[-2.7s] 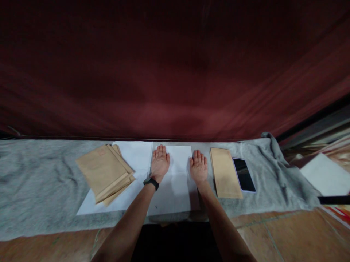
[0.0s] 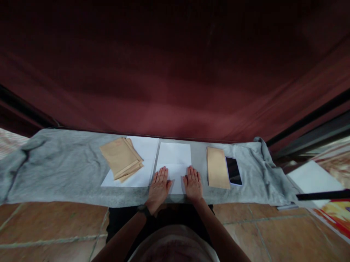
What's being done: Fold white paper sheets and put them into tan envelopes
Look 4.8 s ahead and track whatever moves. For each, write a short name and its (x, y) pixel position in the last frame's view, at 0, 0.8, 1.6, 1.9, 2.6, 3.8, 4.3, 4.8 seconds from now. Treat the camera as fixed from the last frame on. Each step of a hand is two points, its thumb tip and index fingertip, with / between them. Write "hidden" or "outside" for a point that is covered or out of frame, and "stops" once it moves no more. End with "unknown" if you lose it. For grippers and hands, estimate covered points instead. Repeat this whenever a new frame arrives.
left hand: (170, 182)/(168, 170) (172, 189)/(175, 176) (167, 189)/(164, 176) (161, 169)/(159, 162) (162, 159)/(160, 161) (161, 176)/(157, 174) (158, 182)/(158, 173) (160, 185)/(162, 176)
right hand: (185, 178)/(188, 168) (176, 186)/(177, 175) (188, 187)/(190, 176) (193, 171)/(192, 165) (194, 158)/(194, 162) (193, 176)/(192, 177) (194, 180)/(193, 178) (194, 183)/(192, 178)

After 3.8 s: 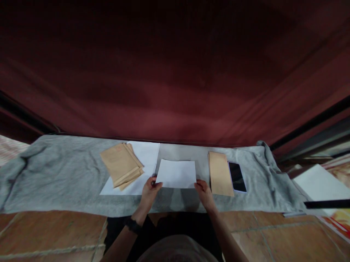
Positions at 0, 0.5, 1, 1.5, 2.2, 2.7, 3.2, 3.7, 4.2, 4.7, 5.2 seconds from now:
left hand: (162, 183)/(158, 181) (159, 190)/(159, 179) (161, 192)/(164, 183) (176, 200)/(179, 187) (172, 198)/(171, 184) (167, 197)/(165, 183) (177, 190)/(178, 177) (173, 185)/(175, 172) (172, 178)/(174, 167) (170, 177)/(167, 166) (169, 177)/(166, 166)
right hand: (195, 183)/(195, 184) (196, 187)/(195, 185) (196, 190)/(194, 184) (177, 191)/(177, 181) (180, 195)/(184, 181) (185, 196)/(190, 183) (185, 195)/(190, 183) (183, 185)/(184, 174) (178, 177)/(178, 168) (185, 176)/(188, 167) (192, 179)/(196, 169)

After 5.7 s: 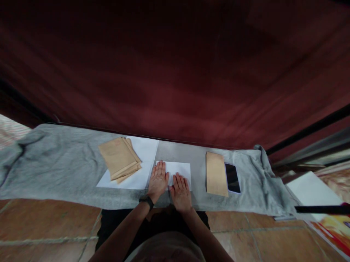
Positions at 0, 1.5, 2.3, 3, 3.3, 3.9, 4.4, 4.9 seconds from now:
left hand: (167, 174)/(164, 164) (168, 192)/(164, 178) (169, 193)/(168, 179) (171, 195)/(172, 181) (169, 195)/(165, 181) (167, 195)/(160, 180) (171, 191)/(172, 176) (169, 181)/(170, 169)
right hand: (171, 187)/(173, 176) (183, 188)/(187, 177) (183, 191)/(186, 179) (176, 194)/(179, 181) (182, 194)/(187, 182) (186, 196)/(190, 184) (179, 187)/(181, 175) (176, 182)/(178, 171)

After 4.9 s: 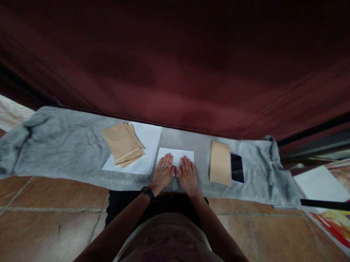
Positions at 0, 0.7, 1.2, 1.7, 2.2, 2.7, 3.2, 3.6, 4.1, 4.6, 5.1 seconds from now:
white paper sheet: (176, 162) (176, 162) (175, 162) (174, 161) (177, 153) (179, 160) (177, 163) stops
left hand: (172, 168)/(173, 157) (172, 163)/(172, 153) (167, 159)/(165, 149) (164, 156)/(161, 149) (168, 145)/(167, 143) (170, 161)/(164, 149) (164, 162)/(162, 149) (173, 176)/(177, 164) (169, 173)/(166, 161) (176, 171)/(177, 159) (175, 167)/(179, 156)
right hand: (179, 169)/(182, 159) (180, 164)/(182, 155) (180, 161)/(183, 153) (182, 162)/(184, 154) (177, 165)/(179, 152) (192, 165)/(187, 160) (193, 175)/(195, 165) (173, 175)/(176, 163) (184, 176)/(190, 166) (186, 177)/(192, 166) (178, 163)/(179, 155)

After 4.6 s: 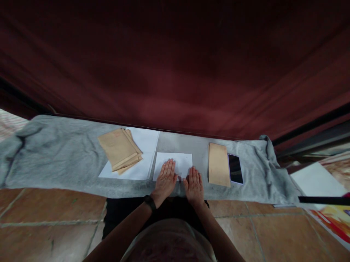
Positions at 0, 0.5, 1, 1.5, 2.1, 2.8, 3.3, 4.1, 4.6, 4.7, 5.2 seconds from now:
left hand: (175, 175)/(175, 162) (173, 171)/(177, 159) (171, 166)/(173, 156) (169, 164)/(166, 154) (167, 164)/(162, 154) (171, 181)/(174, 168) (169, 183)/(165, 169) (168, 183)/(163, 169) (174, 186)/(174, 172) (172, 185)/(173, 171) (173, 186)/(168, 170)
right hand: (185, 180)/(190, 169) (177, 167)/(177, 158) (175, 166)/(176, 157) (179, 164)/(183, 155) (186, 166)/(192, 158) (175, 179)/(176, 167) (180, 182)/(185, 170) (186, 183)/(192, 172) (179, 183)/(182, 170) (176, 183)/(179, 170) (182, 183)/(187, 171)

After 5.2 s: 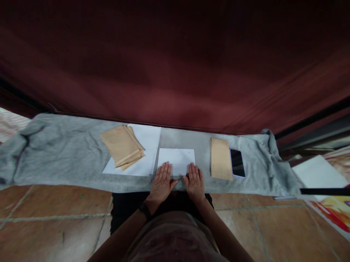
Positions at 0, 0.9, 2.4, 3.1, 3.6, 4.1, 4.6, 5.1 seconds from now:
left hand: (176, 180)/(171, 165) (178, 172)/(177, 159) (164, 164)/(162, 165) (163, 168)/(164, 168) (165, 165)/(162, 157) (166, 165)/(162, 156) (166, 166)/(163, 157) (166, 166)/(163, 159)
right hand: (185, 177)/(189, 166) (187, 176)/(191, 164) (190, 181)/(182, 167) (187, 172)/(185, 167) (188, 167)/(190, 159) (188, 168)/(190, 158) (188, 168)/(188, 159) (188, 169)/(186, 162)

